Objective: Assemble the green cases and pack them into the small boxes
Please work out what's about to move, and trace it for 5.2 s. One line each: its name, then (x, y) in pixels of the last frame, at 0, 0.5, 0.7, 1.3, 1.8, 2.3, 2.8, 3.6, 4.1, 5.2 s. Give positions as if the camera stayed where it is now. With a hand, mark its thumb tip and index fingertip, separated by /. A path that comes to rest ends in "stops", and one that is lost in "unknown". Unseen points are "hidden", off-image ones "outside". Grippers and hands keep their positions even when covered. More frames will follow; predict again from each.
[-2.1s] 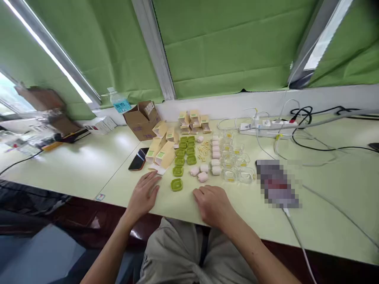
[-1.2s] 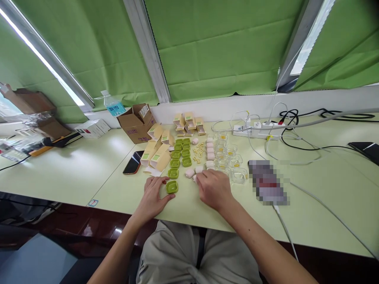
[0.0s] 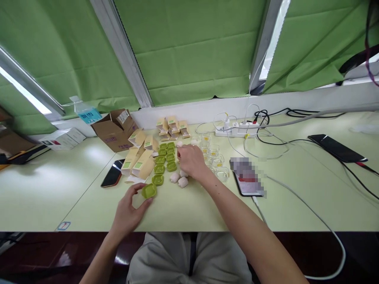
green case lid: (149, 191) (174, 149) (177, 153) (176, 158) (176, 158) (177, 160) (174, 156) (175, 156) (175, 156) (167, 151)
small yellow loop: hidden (188, 149) (186, 150) (179, 157) (177, 157) (176, 157) (175, 156) hidden hidden (167, 152)
left hand: (150, 195)/(145, 186) (178, 154)/(173, 144) (179, 160)/(177, 146) (172, 160)/(178, 149) (173, 162)/(181, 153) (172, 162)/(182, 154) (167, 159)/(175, 152) (168, 159)/(176, 150) (168, 158)/(176, 151) (161, 153)/(168, 150)
right hand: (184, 158)/(180, 159) (190, 149)/(187, 147) (190, 149)/(183, 148) (181, 157)/(175, 158) (182, 157)/(178, 158) (181, 158)/(175, 159) (181, 160)/(173, 158) (180, 161)/(171, 157) (179, 160)/(171, 158) (183, 160)/(174, 153)

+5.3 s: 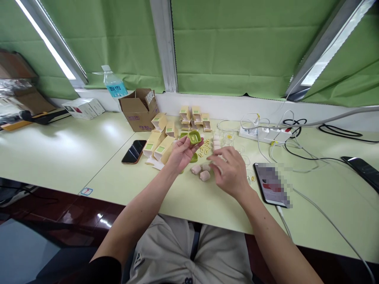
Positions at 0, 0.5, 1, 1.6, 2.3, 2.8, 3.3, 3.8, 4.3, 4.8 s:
green case lid: (194, 137) (194, 138) (199, 142) (203, 143) (202, 142) (201, 140) (201, 143) stops
pale pink sponge: (205, 176) (202, 176) (207, 144) (210, 145) (208, 145) (203, 145) (203, 148) stops
left hand: (193, 138)/(195, 137) (191, 139)/(193, 135) (198, 142)/(201, 134) (205, 145)/(206, 138) (209, 149)/(208, 135) (204, 146)/(207, 133) (207, 148)/(208, 138) (206, 147)/(209, 140) (207, 153)/(209, 139) (203, 151)/(209, 144)
right hand: (211, 163)/(205, 160) (205, 176)/(203, 174) (202, 145)/(205, 140) (208, 144)/(208, 144) (206, 143)/(206, 145) (207, 151)/(203, 139) (207, 152)/(201, 140) (207, 153)/(201, 141) (206, 153)/(203, 138) (206, 153)/(205, 139)

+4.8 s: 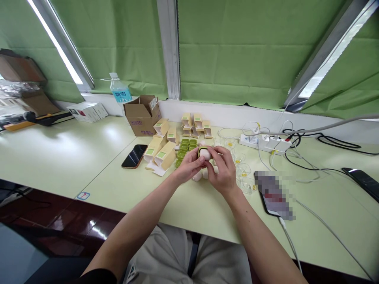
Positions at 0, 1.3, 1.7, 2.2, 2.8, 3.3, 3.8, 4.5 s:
green case lid: (203, 150) (195, 146) (197, 144) (205, 149) (206, 149) (209, 151) (198, 156) (201, 197)
pale pink sponge: (205, 155) (199, 145) (203, 146) (210, 151) (211, 152) hidden hidden hidden
clear case with yellow sticker: (248, 185) (259, 176) (217, 150) (213, 153) (213, 153) (215, 154) (201, 161) (201, 203)
left hand: (205, 157)/(211, 151) (195, 143)/(198, 136) (200, 148)/(198, 137) (207, 154)/(208, 141) (205, 155)/(208, 141) (209, 158)/(211, 141) (202, 162)/(208, 147) (198, 206)/(211, 186)
right hand: (208, 160)/(208, 146) (249, 173)/(251, 173) (213, 155)/(213, 142) (209, 156)/(211, 142) (209, 157)/(212, 143) (211, 157)/(212, 143) (219, 157)/(218, 140) (223, 159)/(215, 155)

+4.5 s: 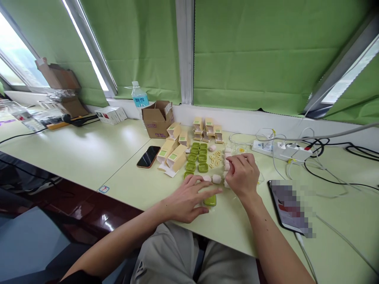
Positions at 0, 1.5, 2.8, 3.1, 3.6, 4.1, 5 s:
small kraft box with green label: (176, 158) (218, 141) (221, 150) (222, 154) (215, 151) (215, 151) (218, 145)
small kraft box with green label: (166, 151) (184, 147) (175, 158) stops
left hand: (207, 209)/(220, 190) (220, 151)/(211, 135) (213, 163)/(220, 146) (220, 171)/(220, 143) (214, 159)/(212, 146) (214, 157)/(212, 147) (213, 156)/(202, 134)
right hand: (235, 165)/(225, 160) (216, 164)/(216, 147) (220, 158)/(225, 147) (221, 157)/(227, 146) (220, 160)/(221, 146) (217, 163)/(220, 147) (219, 166)/(209, 152)

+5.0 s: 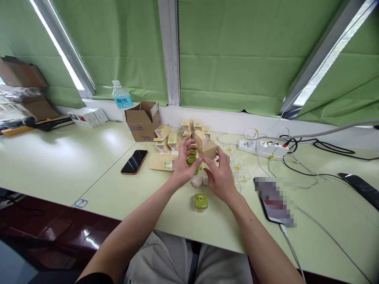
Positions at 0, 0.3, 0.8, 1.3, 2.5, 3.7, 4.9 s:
green case lid: (201, 201) (201, 201) (201, 201) (201, 201) (218, 192) (200, 193) hidden
small yellow loop: (201, 199) (201, 199) (201, 199) (201, 199) (225, 185) hidden hidden
clear case with yellow sticker: (201, 209) (201, 209) (201, 209) (201, 209) (209, 196) hidden hidden
small kraft box with green label: (207, 147) (205, 149) (195, 152) (193, 149) (200, 192) (199, 186) (200, 195)
left hand: (203, 158)/(191, 136) (200, 159)/(199, 143) (191, 154)/(189, 146) (193, 155)/(188, 141) (193, 199)/(204, 195) (191, 191)/(203, 172) (196, 195)/(198, 194)
right hand: (209, 168)/(198, 155) (206, 173)/(194, 155) (198, 176)/(187, 163) (203, 197)/(198, 183) (217, 202)/(214, 182) (206, 198)/(198, 195) (204, 197)/(204, 196)

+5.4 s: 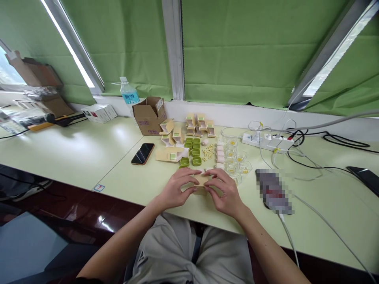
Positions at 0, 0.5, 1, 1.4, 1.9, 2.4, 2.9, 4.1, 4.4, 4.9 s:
small kraft box with green label: (202, 181) (199, 177) (178, 110) (182, 118) stops
small kraft box with green label: (169, 155) (169, 155) (169, 155) (169, 155) (169, 155) (169, 155) (171, 154) (209, 143) (218, 143) (211, 143)
left hand: (196, 187)/(199, 186) (197, 185)/(201, 170) (177, 115)/(174, 106) (183, 123)/(180, 116) (182, 125)/(180, 121) unknown
right hand: (209, 185)/(204, 187) (220, 192)/(214, 180) (216, 198)/(209, 188) (215, 195)/(207, 192) (215, 193)/(207, 193) (214, 195)/(207, 191) (203, 196)/(206, 202) (216, 153)/(227, 138) (221, 149)/(226, 144) (214, 157)/(214, 142)

